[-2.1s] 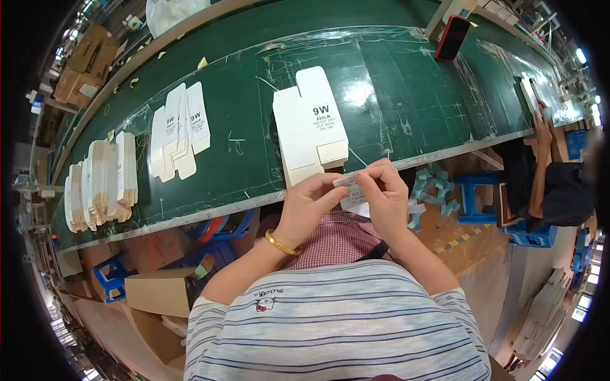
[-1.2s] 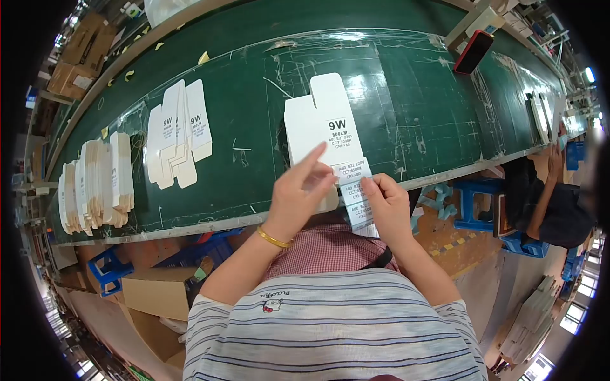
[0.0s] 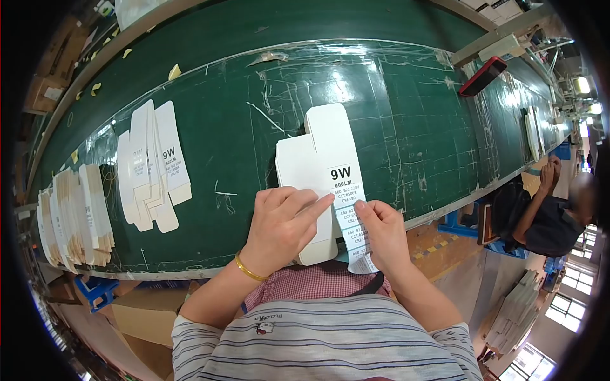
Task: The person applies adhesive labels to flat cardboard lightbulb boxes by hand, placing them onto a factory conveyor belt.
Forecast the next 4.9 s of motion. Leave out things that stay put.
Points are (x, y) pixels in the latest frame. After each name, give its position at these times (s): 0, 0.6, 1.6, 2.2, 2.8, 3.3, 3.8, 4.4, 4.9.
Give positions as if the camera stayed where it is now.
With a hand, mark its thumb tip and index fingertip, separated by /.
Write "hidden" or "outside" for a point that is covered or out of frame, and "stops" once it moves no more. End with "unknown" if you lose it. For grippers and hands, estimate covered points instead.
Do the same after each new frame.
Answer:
blue-backed label strip: (354, 231) (354, 233) (367, 274) (362, 281) (368, 280) (359, 263) (352, 235) (346, 234) (348, 251)
flat white 9W box: (320, 178) (320, 178) (314, 163) (142, 167) stops
left hand: (308, 219)/(329, 200) (315, 216)/(336, 198) (332, 233)/(337, 228) (353, 290)/(353, 269) (357, 280)/(355, 269) (337, 251)/(340, 232) (312, 228)/(330, 211) (309, 222)/(326, 201) (327, 248)/(331, 235)
right hand: (358, 201)/(353, 214) (357, 206)/(353, 217) (369, 266)/(365, 266) (365, 278)/(365, 269) (371, 273)/(373, 272) (367, 255)/(360, 254) (357, 212)/(346, 218) (354, 211)/(344, 217) (348, 254)/(353, 239)

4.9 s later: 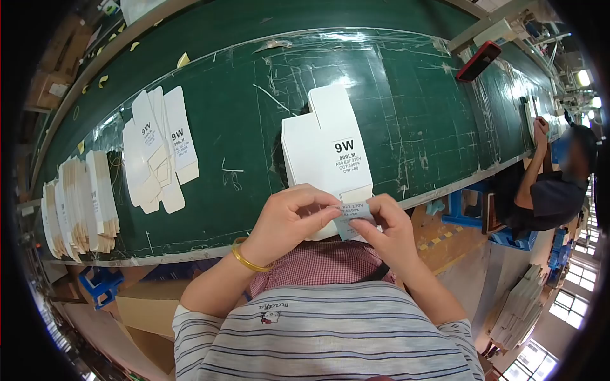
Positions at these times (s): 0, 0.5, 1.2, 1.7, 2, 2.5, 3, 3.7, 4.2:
blue-backed label strip: (353, 219) (362, 226) (364, 218) (360, 206) (358, 205) (358, 206) (360, 224) (375, 255) (368, 258)
flat white 9W box: (325, 155) (325, 155) (325, 155) (325, 155) (325, 155) (325, 155) (325, 155) (321, 149) (145, 152)
left hand: (332, 216)/(335, 203) (341, 224)/(346, 215) (335, 200)/(340, 180) (323, 196)/(341, 175) (322, 194)/(338, 171) (324, 193)/(340, 169) (323, 188)/(347, 163) (338, 202)/(341, 198) (253, 234)/(254, 217)
right hand: (353, 223)/(358, 208) (357, 230)/(354, 218) (362, 203)/(355, 200) (360, 181)/(349, 182) (357, 179)/(347, 180) (357, 180)/(346, 184) (358, 212)/(353, 214) (373, 247)/(366, 245) (367, 253)/(361, 244)

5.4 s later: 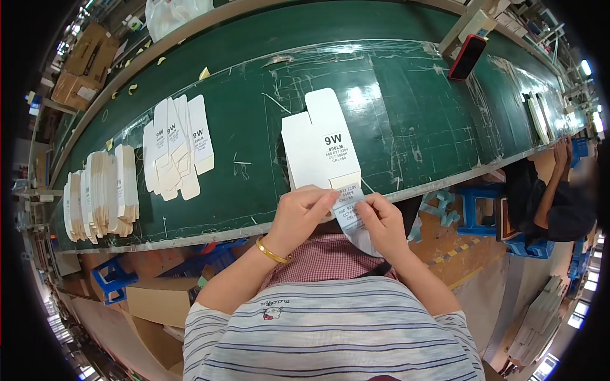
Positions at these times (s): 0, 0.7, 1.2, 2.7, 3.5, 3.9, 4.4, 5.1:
blue-backed label strip: (349, 217) (351, 197) (353, 197) (366, 235) (362, 234) (375, 231) (383, 234) (363, 228)
flat white 9W box: (319, 150) (319, 150) (319, 150) (319, 150) (192, 130) (183, 146) stops
left hand: (331, 199)/(334, 197) (310, 180)/(324, 159) (313, 178)/(324, 155) (318, 182)/(331, 165) (184, 174)/(181, 158) (361, 233)/(363, 217) (371, 231)/(370, 218) (348, 203)/(352, 188)
right hand: (358, 205)/(356, 206) (350, 166)/(350, 181) (350, 167)/(347, 176) (375, 228)/(373, 231) (370, 222)/(369, 223) (386, 224)/(385, 217) (384, 219)/(387, 223) (363, 207)/(363, 206)

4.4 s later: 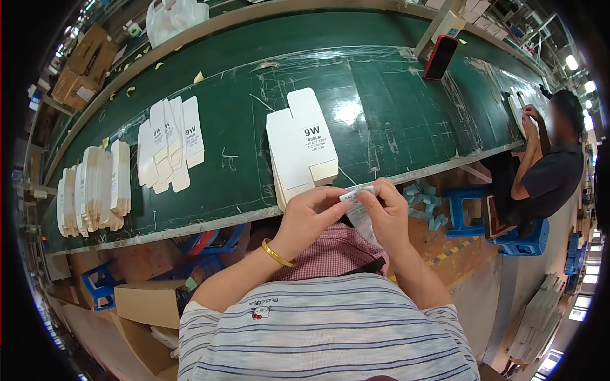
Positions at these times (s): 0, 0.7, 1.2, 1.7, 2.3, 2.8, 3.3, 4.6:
blue-backed label strip: (358, 210) (339, 205) (333, 195) (334, 187) stops
left hand: (346, 205)/(346, 195) (323, 180)/(328, 168) (320, 179)/(322, 177) (291, 168)/(297, 156) (292, 175)/(293, 154) (295, 174)/(295, 153) (295, 173)/(297, 152) (294, 169)/(305, 147)
right hand: (358, 194)/(362, 200) (338, 186)/(339, 186) (338, 172)/(339, 179) (329, 154)/(326, 164) (332, 156)/(330, 168) stops

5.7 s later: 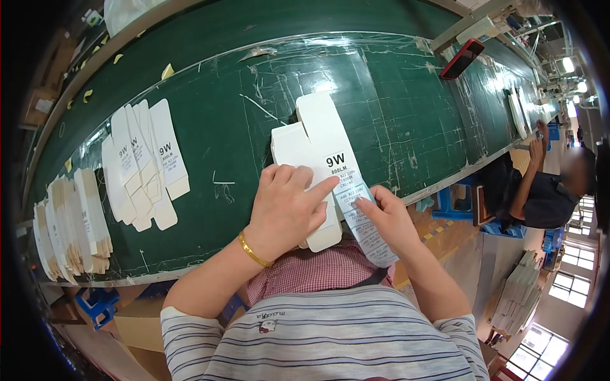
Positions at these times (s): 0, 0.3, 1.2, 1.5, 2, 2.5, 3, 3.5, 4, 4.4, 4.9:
blue-backed label strip: (363, 226) (363, 223) (374, 249) (367, 267) (364, 260) (396, 253) (401, 259) (399, 273) (393, 276) (397, 271) (395, 277)
flat white 9W box: (314, 166) (314, 166) (314, 166) (313, 168) (307, 166) (157, 192) (153, 202) stops
left hand: (318, 202)/(336, 182) (320, 204)/(338, 186) (309, 187)/(321, 166) (304, 174)/(269, 142) (291, 165)/(264, 140) (121, 170)/(112, 161) (393, 265)/(390, 263) (369, 273)/(397, 259) (378, 275)/(397, 264) (384, 283)/(391, 270) (381, 282)/(387, 273)
right hand: (360, 201)/(359, 206) (380, 233)/(374, 237) (399, 247)/(397, 235) (366, 262)/(361, 244) (366, 252)/(364, 248) (405, 236)/(400, 229) (444, 241)/(447, 222) (401, 275)/(395, 263) (397, 277)/(400, 270) (402, 265)/(406, 262) (394, 273)/(404, 274)

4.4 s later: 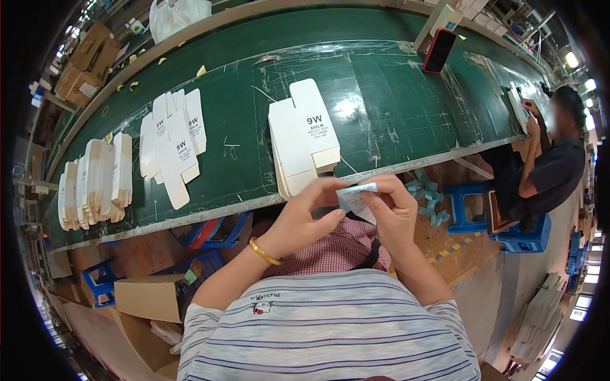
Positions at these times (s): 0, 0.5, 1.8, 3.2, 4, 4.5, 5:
blue-backed label strip: (356, 199) (349, 198) (337, 202) (334, 169) stops
left hand: (342, 211)/(348, 195) (336, 204)/(338, 189) (332, 202)/(325, 200) (292, 155)/(295, 142) (290, 152)/(306, 133) (291, 151)/(306, 133) (298, 144)/(314, 129)
right hand: (362, 197)/(363, 190) (352, 200)/(354, 190) (344, 201)/(339, 190) (339, 152)/(334, 160) (333, 141)/(330, 151) (332, 140)/(329, 149) (332, 147)/(331, 154)

